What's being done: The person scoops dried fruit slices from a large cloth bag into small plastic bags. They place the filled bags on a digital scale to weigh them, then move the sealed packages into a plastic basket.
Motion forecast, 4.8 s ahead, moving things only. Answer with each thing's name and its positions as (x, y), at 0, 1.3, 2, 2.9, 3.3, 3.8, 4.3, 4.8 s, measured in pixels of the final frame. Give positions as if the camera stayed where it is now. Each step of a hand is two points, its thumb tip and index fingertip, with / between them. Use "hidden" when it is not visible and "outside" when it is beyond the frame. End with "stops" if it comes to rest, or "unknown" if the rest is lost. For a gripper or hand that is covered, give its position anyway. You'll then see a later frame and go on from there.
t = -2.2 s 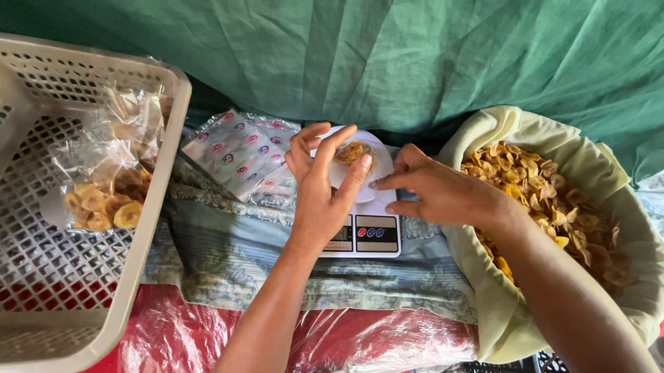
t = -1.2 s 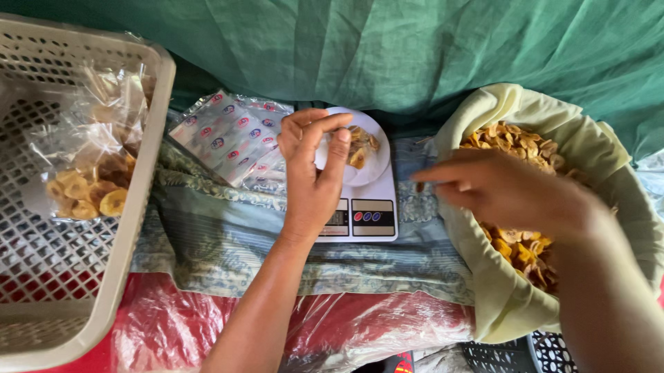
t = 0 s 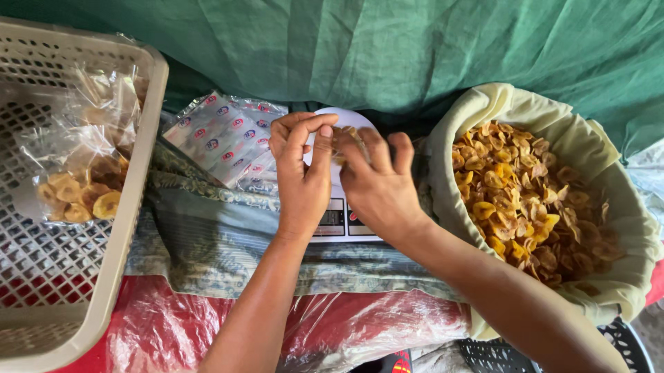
right hand: (348, 173)/(351, 161) (499, 192)/(497, 189) (351, 169)/(342, 148) (501, 226)/(521, 222) (500, 189)/(500, 195) (386, 197)/(390, 193) (369, 186)/(359, 173) (484, 148)/(480, 134)

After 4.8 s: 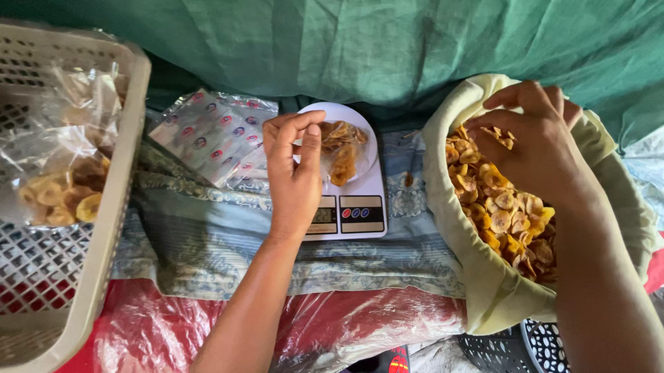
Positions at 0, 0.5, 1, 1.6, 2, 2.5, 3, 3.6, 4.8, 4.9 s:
right hand: (477, 142)/(473, 127) (458, 182)/(474, 182) (472, 160)/(481, 145) (360, 186)/(338, 176) (453, 137)/(464, 130) (495, 190)/(510, 180) (493, 182)/(504, 174) (490, 159)/(502, 151) (467, 115)/(470, 96) (460, 118)/(463, 97)

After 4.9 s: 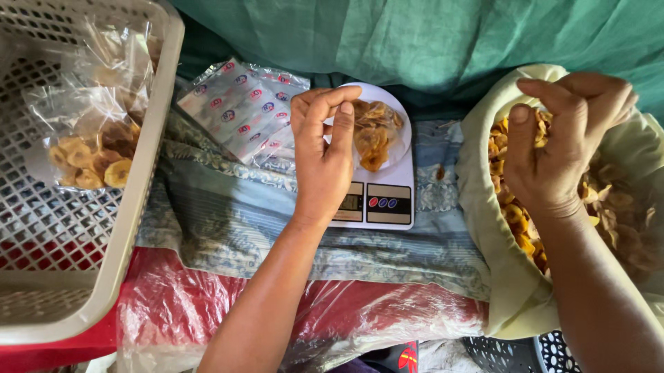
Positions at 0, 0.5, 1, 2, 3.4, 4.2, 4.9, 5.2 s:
small clear plastic bag of banana chips: (376, 133) (376, 133) (387, 139) (443, 186) (445, 146) (420, 113) (425, 88) (204, 39)
left hand: (351, 105)/(357, 94) (385, 158)/(391, 113) (359, 160)/(366, 155) (408, 143)/(381, 89) (433, 179)/(436, 154) (395, 148)/(398, 105) (323, 104)/(347, 108) (324, 104)/(345, 108)
right hand: (524, 112)/(529, 88) (466, 159)/(450, 145) (427, 169)/(405, 161) (483, 152)/(483, 142) (529, 127)/(562, 38) (456, 104)/(455, 93) (454, 61)/(459, 48) outside

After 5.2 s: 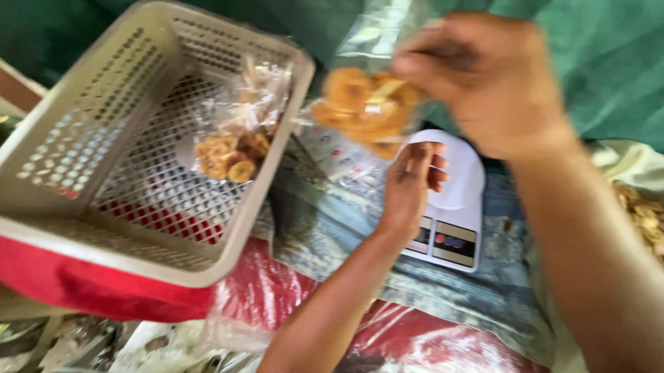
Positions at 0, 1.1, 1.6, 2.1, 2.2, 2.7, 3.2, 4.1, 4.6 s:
small clear plastic bag of banana chips: (368, 91) (221, 140) (237, 169) stops
small clear plastic bag: hidden hidden hidden hidden hidden (460, 136) (502, 203) (530, 232) (525, 225)
left hand: (424, 147)/(439, 153) (412, 140)/(425, 142) (368, 151)/(364, 143) (360, 171)/(356, 137) (360, 181)/(361, 133) (431, 158)/(432, 151) (508, 205)/(497, 206) (537, 206)/(515, 212) (524, 205)/(505, 208)
right hand: (403, 64)/(407, 57) (219, 168)/(201, 157) (411, 147)/(401, 140) (368, 166)/(363, 157) (369, 162)/(366, 151) (509, 131)/(503, 126) (611, 190)/(606, 136) (545, 198)/(561, 209) (534, 198)/(554, 210)

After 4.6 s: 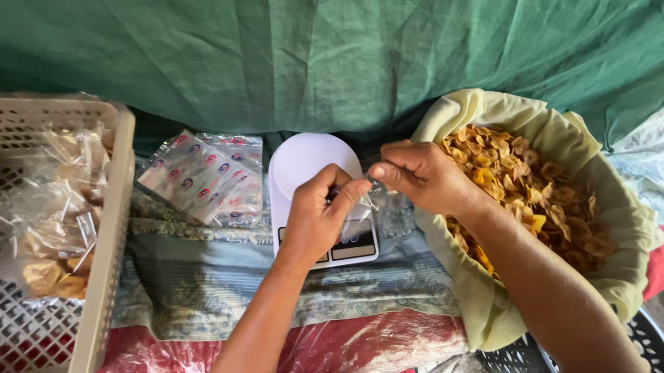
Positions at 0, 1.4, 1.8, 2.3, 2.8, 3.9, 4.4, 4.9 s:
small clear plastic bag: (373, 203) (384, 181) (385, 198) (380, 199) (385, 206) (427, 216) stops
left hand: (365, 186)/(352, 193) (379, 213)/(379, 201) (383, 226)/(385, 201) (372, 198)/(375, 193) (386, 236)/(389, 184) (416, 249)/(419, 226) (414, 248)/(418, 222) (414, 243)/(417, 216)
right hand: (371, 175)/(393, 179) (398, 153)/(394, 135) (395, 224)/(392, 212) (391, 235)/(383, 221) (390, 251)/(371, 222) (480, 200)/(485, 189) (500, 170)/(499, 161) (450, 215)/(435, 205)

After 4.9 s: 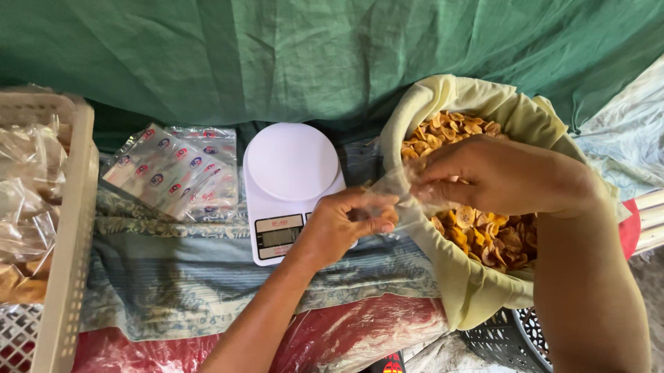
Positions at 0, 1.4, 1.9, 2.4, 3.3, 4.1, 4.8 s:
small clear plastic bag: (399, 200) (418, 191) (420, 195) (417, 199) (408, 186) (411, 187) (404, 183)
dried banana slice: hidden (506, 151) (455, 181) (409, 209) hidden hidden hidden
left hand: (391, 229)/(394, 202) (395, 224)/(397, 215) (390, 214)/(399, 208) (398, 225)/(405, 203) (388, 215)/(397, 200) (385, 209)/(393, 190) (393, 218)/(397, 206)
right hand: (424, 198)/(410, 189) (517, 160)/(522, 145) (441, 199)/(437, 184) (450, 196)/(427, 192) (465, 189)/(469, 177) (447, 189)/(437, 182) (465, 142)/(455, 133)

